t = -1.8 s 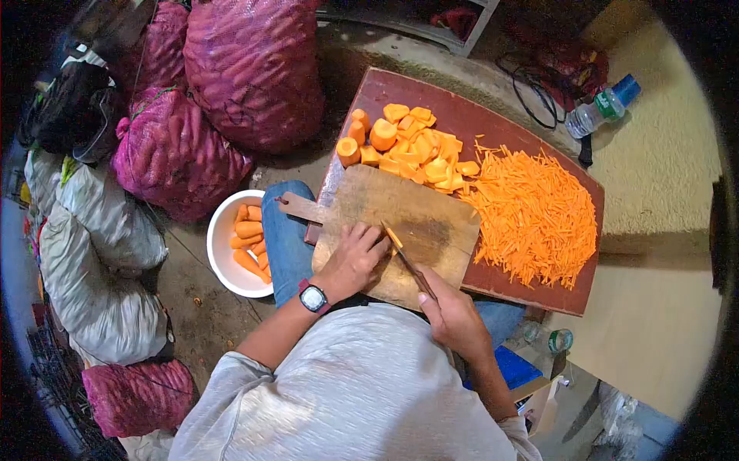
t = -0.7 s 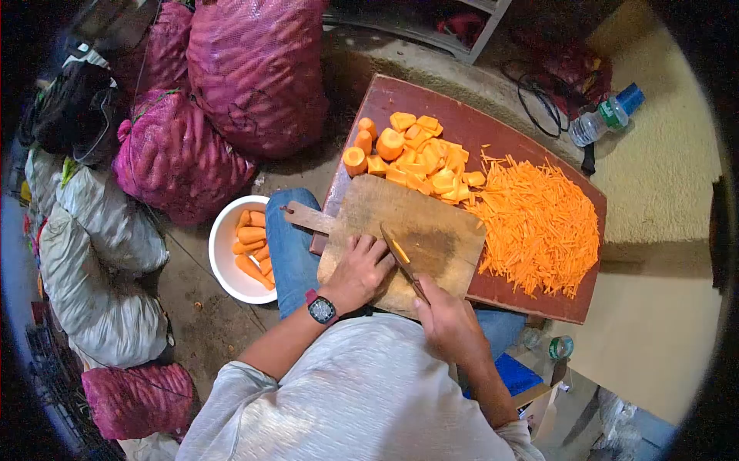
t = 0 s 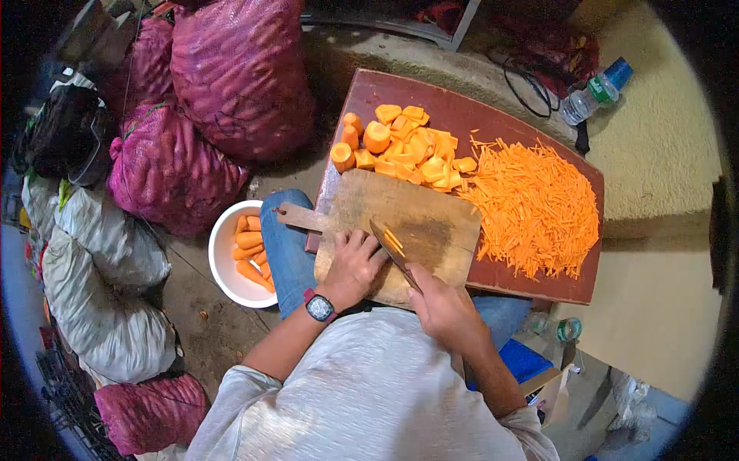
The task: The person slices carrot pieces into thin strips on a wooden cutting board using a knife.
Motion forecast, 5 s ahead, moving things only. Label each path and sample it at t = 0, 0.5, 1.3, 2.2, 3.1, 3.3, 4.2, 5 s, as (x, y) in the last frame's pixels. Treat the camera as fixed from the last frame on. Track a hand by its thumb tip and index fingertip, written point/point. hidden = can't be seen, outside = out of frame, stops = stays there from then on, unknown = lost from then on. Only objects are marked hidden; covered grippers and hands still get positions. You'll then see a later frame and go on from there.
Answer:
kitchen knife: (395, 256) (392, 255) (394, 258) (393, 263) (394, 262) (398, 261) (513, 213) (457, 236)
left hand: (379, 266)/(386, 251) (376, 263)/(384, 244) (374, 262)/(381, 244) (371, 269)/(378, 247) (373, 267)/(378, 248) (372, 266)/(378, 247) (374, 247)/(373, 244) (399, 200)/(401, 188)
right hand: (411, 294)/(410, 271) (408, 293)/(409, 270) (408, 294)/(410, 271) (407, 299)/(407, 274) (408, 297)/(409, 273) (409, 295)/(410, 271) (510, 242)/(515, 226) (461, 268)/(464, 254)

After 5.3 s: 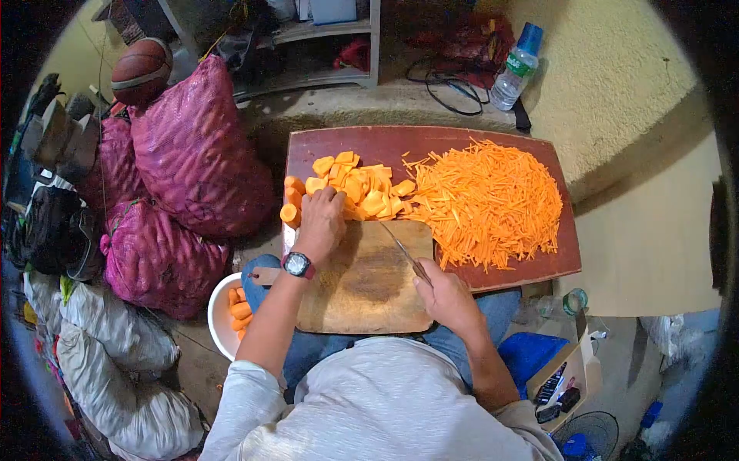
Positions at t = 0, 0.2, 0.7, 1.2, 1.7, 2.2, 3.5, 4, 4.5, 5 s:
kitchen knife: (405, 252) (407, 255) (407, 255) (401, 262) (370, 297) (365, 298) (357, 296) (351, 295) (347, 292) (352, 297)
carrot piece: hidden hidden hidden (361, 272) (348, 278) hidden (349, 282) stops
left hand: (335, 216)/(342, 197) (335, 216)/(340, 198) (329, 216)/(337, 197) (355, 297)/(358, 281) (356, 297)/(352, 284) (349, 309)/(350, 289) (343, 309)/(347, 287) (343, 305)/(345, 287) (342, 310)/(343, 289) (341, 311)/(341, 291)
right hand: (417, 281)/(420, 270) (418, 280)/(417, 266) (417, 280)/(418, 265) (414, 287)/(415, 272) (387, 320)/(386, 307) (385, 330)/(384, 310) (377, 325)/(377, 307) (374, 327)/(371, 306) (369, 324)/(368, 304) (374, 329)/(371, 307)

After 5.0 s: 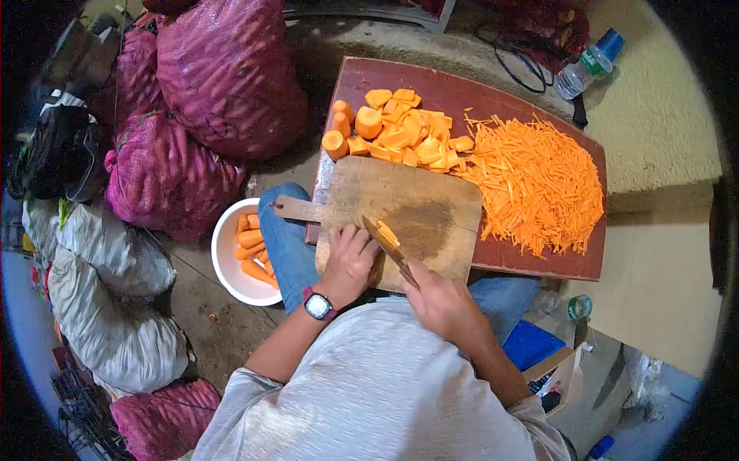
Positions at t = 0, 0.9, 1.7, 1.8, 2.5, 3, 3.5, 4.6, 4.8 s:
kitchen knife: (390, 250) (387, 250) (386, 252) (385, 250) (400, 244) (410, 248) (502, 202) (471, 211) (470, 211)
left hand: (371, 262)/(378, 240) (370, 264)/(377, 240) (370, 260)/(374, 241) (370, 260)/(375, 242) (378, 247)/(376, 240) (376, 239)/(372, 237) (370, 239)/(368, 237) (387, 152)/(394, 137) (381, 187)/(390, 175)
right hand: (408, 290)/(408, 265) (402, 288)/(408, 268) (405, 290)/(406, 268) (402, 287)/(403, 264) (416, 275)/(415, 257) (425, 283)/(426, 262) (503, 235)/(505, 223) (473, 243)/(482, 226) (472, 244)/(481, 225)

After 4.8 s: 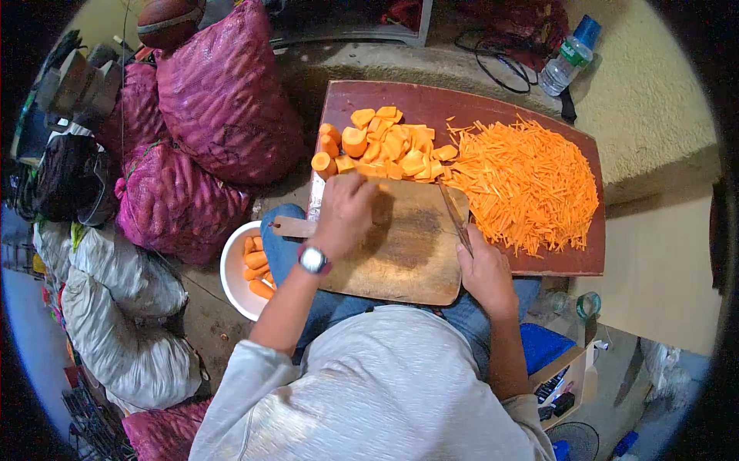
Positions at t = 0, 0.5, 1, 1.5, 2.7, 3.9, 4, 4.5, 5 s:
kitchen knife: (455, 217) (404, 257) (392, 251) (397, 261) (382, 251) (389, 260) (379, 251) (387, 261) (376, 250)
left hand: (366, 201)/(373, 188) (387, 261)/(386, 246) (382, 271)/(387, 251) (378, 269)/(385, 249) (376, 273)/(381, 254) stops
right hand: (459, 248)/(467, 229) (420, 287)/(422, 269) (409, 287)/(411, 273) (413, 295)/(415, 277) (400, 288)/(403, 263) (406, 294)/(406, 272) (397, 286)/(398, 267) (405, 292)/(407, 274) (395, 287)/(395, 264)

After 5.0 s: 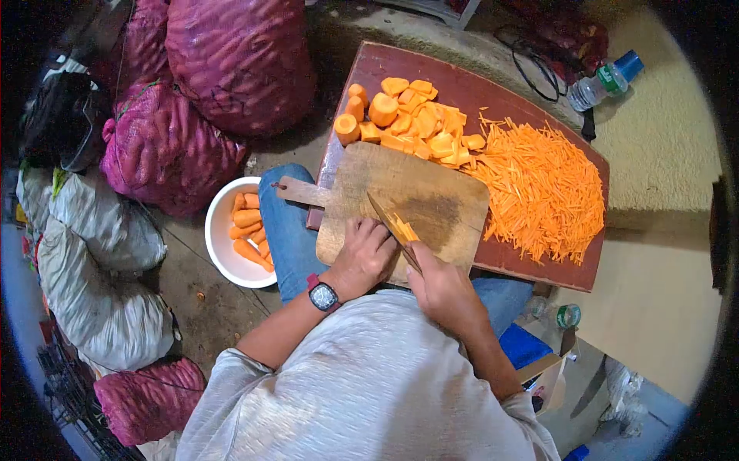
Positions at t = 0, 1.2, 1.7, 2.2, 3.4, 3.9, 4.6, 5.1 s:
kitchen knife: (395, 232) (396, 239) (402, 247) (395, 238) (523, 189) (480, 203) stops
left hand: (390, 257)/(396, 241) (386, 260)/(394, 241) (386, 257)/(390, 240) (387, 257)/(393, 238) (387, 242)/(386, 238) (390, 236)/(391, 231) (429, 140)/(434, 117) (424, 139)/(433, 119)
right hand: (410, 274)/(412, 250) (412, 277)/(413, 255) (416, 280)/(419, 263) (410, 272)/(413, 252) (525, 217)/(525, 207) (487, 233)/(489, 224) (482, 235)/(487, 229) (482, 235)/(487, 230)

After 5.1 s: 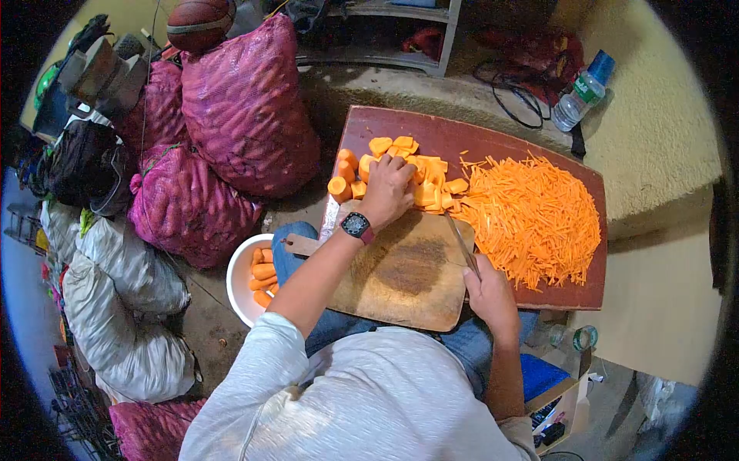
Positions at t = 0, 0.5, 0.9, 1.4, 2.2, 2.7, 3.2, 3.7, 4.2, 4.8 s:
kitchen knife: (463, 245) (462, 246) (461, 244) (413, 277) (395, 263) (399, 276) (390, 267) (390, 272) (391, 275) (394, 278)
carrot piece: hidden hidden (407, 253) (395, 261) stops
left hand: (407, 191)/(412, 172) (417, 202)/(417, 191) (391, 258)/(397, 251) (385, 282)/(392, 268) (384, 284)/(392, 266) (383, 285)/(388, 268) (382, 281)/(383, 269) stops
right hand: (464, 270)/(471, 266) (464, 270)/(470, 267) (463, 271)/(469, 264) (426, 304)/(430, 295) (410, 298)/(418, 290) (408, 304)/(415, 294) stops

